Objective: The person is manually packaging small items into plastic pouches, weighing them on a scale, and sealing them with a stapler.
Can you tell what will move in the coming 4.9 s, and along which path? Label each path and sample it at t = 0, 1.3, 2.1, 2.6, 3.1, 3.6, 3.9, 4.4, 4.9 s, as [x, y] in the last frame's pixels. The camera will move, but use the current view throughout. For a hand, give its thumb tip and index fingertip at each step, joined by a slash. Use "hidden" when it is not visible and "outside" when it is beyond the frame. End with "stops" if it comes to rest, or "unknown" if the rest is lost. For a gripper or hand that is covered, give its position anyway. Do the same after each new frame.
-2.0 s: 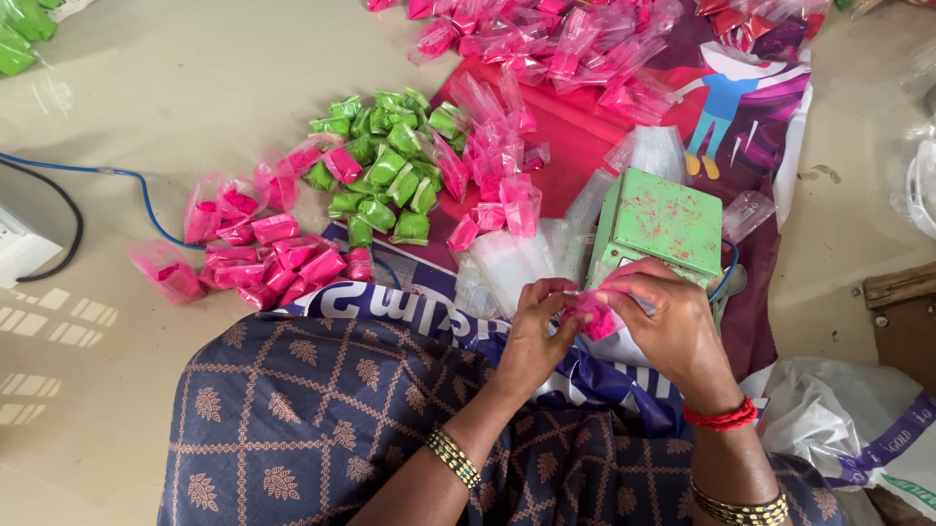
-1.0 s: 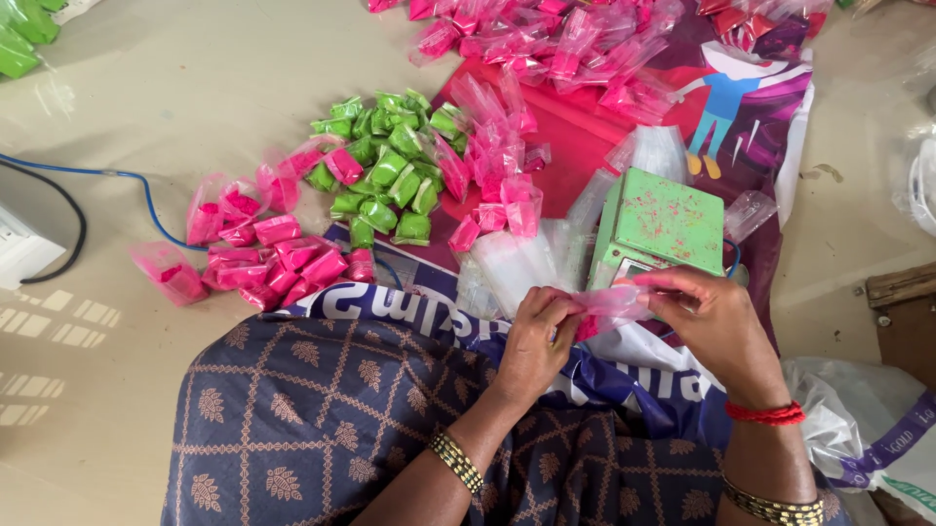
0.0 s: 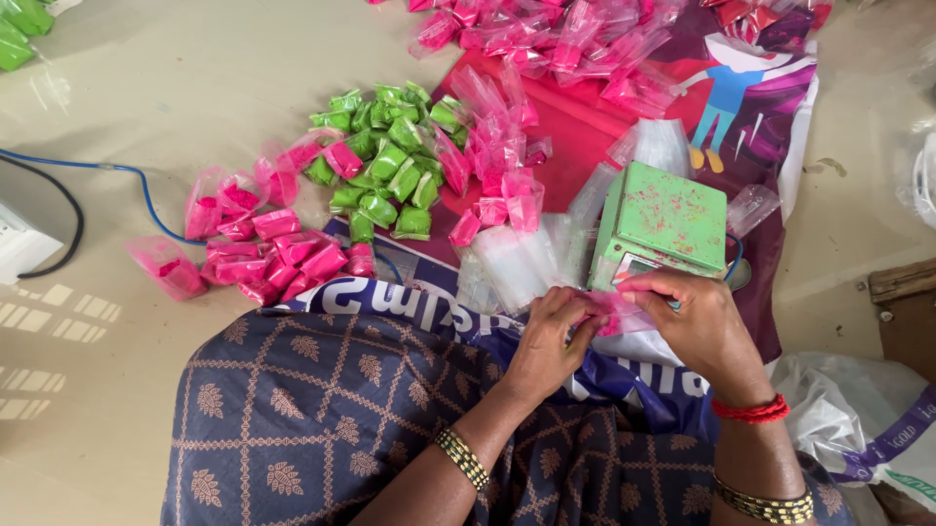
small clear plastic pouch of pink powder: [613, 314] [608, 322] [615, 321] [571, 256] [571, 256] [563, 264] [564, 263] [562, 267] [560, 279]
left hand: [598, 323]/[602, 314] [602, 316]/[601, 307] [603, 316]/[600, 286] [566, 251]/[572, 248] [564, 256]/[562, 268] [560, 259]/[560, 273] [560, 260]/[564, 266] [546, 255]/[549, 258] [543, 253]/[545, 250]
right hand: [639, 296]/[630, 285] [625, 296]/[624, 285] [639, 287]/[640, 277] [644, 261]/[657, 244] [585, 278]/[597, 258] [582, 277]/[583, 268] [574, 279]/[585, 263] [592, 277]/[583, 267] [585, 284]/[579, 273]

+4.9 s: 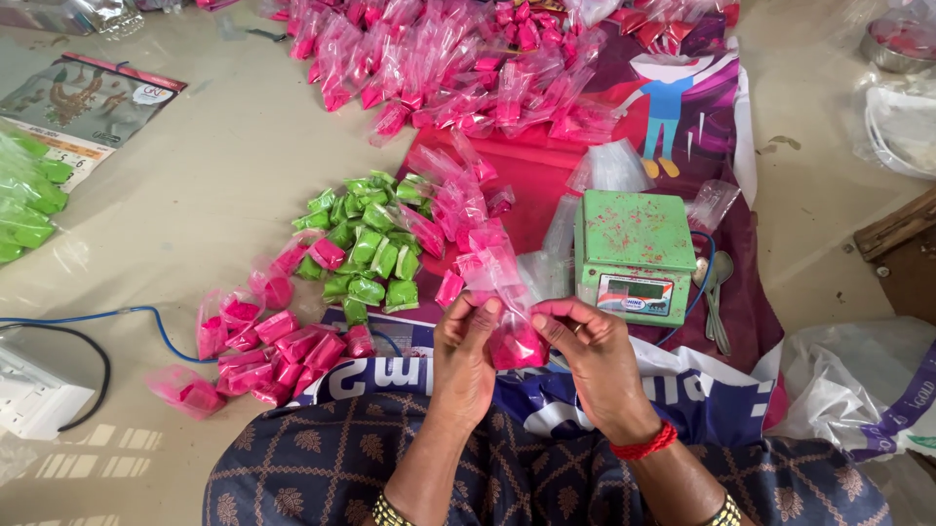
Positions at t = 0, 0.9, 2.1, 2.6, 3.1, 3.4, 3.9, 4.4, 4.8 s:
small clear plastic pouch of pink powder: [513, 324] [532, 333] [525, 328] [522, 329] [512, 322] [516, 325] [518, 327] stops
left hand: [490, 305]/[493, 300] [523, 314]/[530, 318] [515, 311]/[518, 311] [514, 309]/[513, 308] [501, 305]/[502, 307] [503, 306]/[503, 310] [509, 307]/[507, 311] stops
right hand: [538, 323]/[532, 314] [553, 305]/[549, 295] [541, 314]/[546, 306] [534, 318]/[540, 314] [524, 325]/[527, 313] [524, 323]/[526, 304] [528, 319]/[532, 307] [528, 320]/[529, 308] [533, 316]/[539, 302]

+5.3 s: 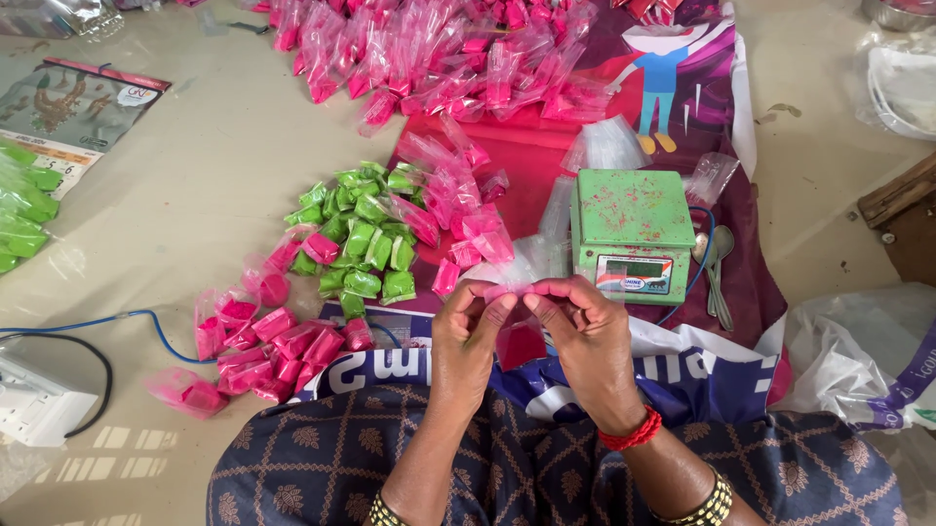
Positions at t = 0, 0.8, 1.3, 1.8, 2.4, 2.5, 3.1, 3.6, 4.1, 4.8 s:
small clear plastic pouch of pink powder: [519, 329] [487, 314] [490, 316] [488, 318] [507, 327] [511, 332] [533, 324] [532, 333] [534, 345] [545, 350]
left hand: [508, 297]/[508, 297] [475, 283]/[478, 276] [474, 281]/[473, 278] [477, 284]/[480, 278] [502, 297]/[506, 289] [508, 299]/[512, 290] [537, 337]/[535, 299] [526, 324]/[529, 312] [522, 315]/[527, 310] [515, 314]/[533, 312]
right hand: [531, 301]/[529, 295] [509, 329]/[512, 317] [511, 327]/[512, 320] [505, 326]/[506, 317] [517, 329]/[512, 316] [519, 331]/[513, 320] [544, 307]/[535, 301] [538, 312]/[531, 301] [545, 314]/[533, 307] [565, 316]/[545, 318]

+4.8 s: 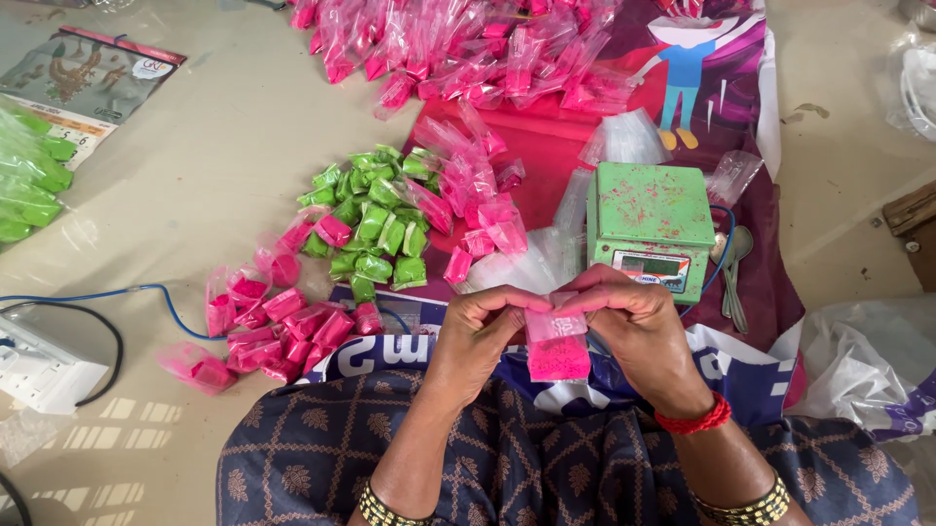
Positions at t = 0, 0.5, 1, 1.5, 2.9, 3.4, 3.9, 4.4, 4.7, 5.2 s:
small clear plastic pouch of pink powder: [557, 343] [558, 339] [557, 338] [558, 336] [560, 321] [546, 313] [540, 313] [524, 301] [533, 306] [517, 315]
left hand: [528, 306]/[547, 305] [530, 307]/[548, 309] [526, 307]/[545, 311] [525, 305]/[541, 311] [555, 321]/[556, 307] [538, 305]/[542, 300] [538, 305]/[544, 298] [517, 294]/[520, 278] [527, 297]/[533, 287] [511, 305]/[510, 302]
right hand: [578, 310]/[559, 312] [577, 307]/[560, 311] [583, 306]/[561, 310] [583, 307]/[557, 305] [592, 308]/[559, 298] [575, 306]/[560, 287] [568, 301]/[561, 293] [554, 327]/[541, 295] [553, 312]/[544, 285] [530, 311]/[526, 301]

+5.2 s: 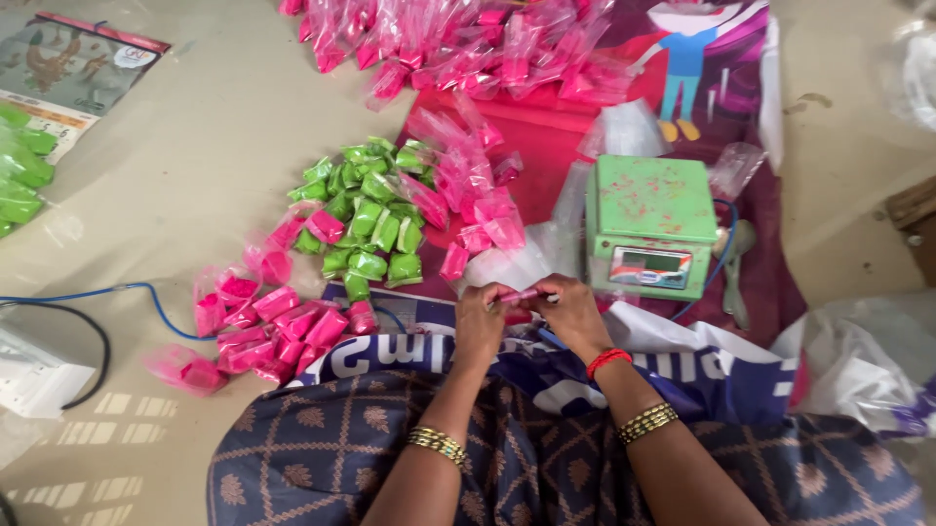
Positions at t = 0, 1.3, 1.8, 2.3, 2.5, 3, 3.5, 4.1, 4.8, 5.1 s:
small clear plastic pouch of pink powder: [518, 305] [524, 316] [542, 314] [544, 311] [544, 306] [545, 311] [543, 311] [544, 311] [547, 303] [554, 308]
left hand: [512, 295]/[511, 292] [516, 306]/[519, 301] [538, 301]/[537, 296] [534, 293]/[538, 288] [534, 293]/[537, 289] [533, 295]/[537, 293] [526, 292]/[535, 289] [518, 289]/[533, 284] [539, 295]/[542, 281] [547, 297]/[550, 283]
right hand: [532, 301]/[527, 291] [534, 311]/[535, 303] [552, 307]/[548, 296] [556, 295]/[550, 286] [558, 289]/[550, 281] [552, 293]/[547, 273] [559, 296]/[544, 282] [569, 310]/[540, 291] [575, 290]/[560, 260] [564, 300]/[560, 280]

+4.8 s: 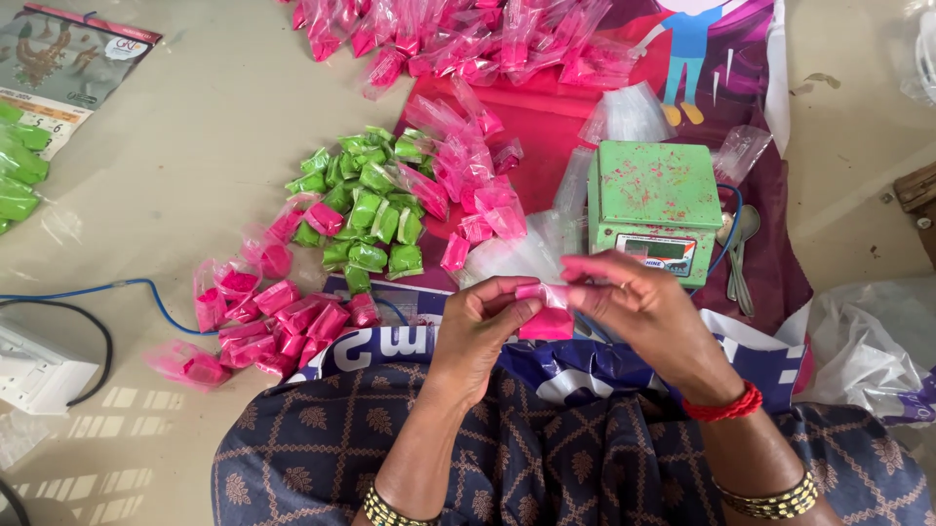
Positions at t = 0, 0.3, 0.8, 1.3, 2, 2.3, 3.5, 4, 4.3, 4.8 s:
small clear plastic pouch of pink powder: [546, 313] [554, 317] [558, 317] [556, 321] [546, 322] [543, 319] [555, 306] [556, 297] [556, 302] [569, 320]
left hand: [537, 304]/[540, 288] [545, 306]/[548, 290] [546, 305]/[553, 298] [539, 306]/[548, 298] [525, 301]/[539, 303] [533, 306]/[538, 301] [554, 319]/[553, 299] [552, 327]/[550, 318] [557, 338]/[539, 339] [565, 369]/[555, 366]
right hand: [575, 299]/[558, 268] [563, 309]/[559, 288] [565, 303]/[563, 291] [566, 306]/[565, 295] [585, 334]/[551, 307] [570, 329]/[543, 308] [574, 308]/[571, 292] [593, 314]/[589, 294] [601, 315]/[598, 305] [608, 330]/[624, 322]

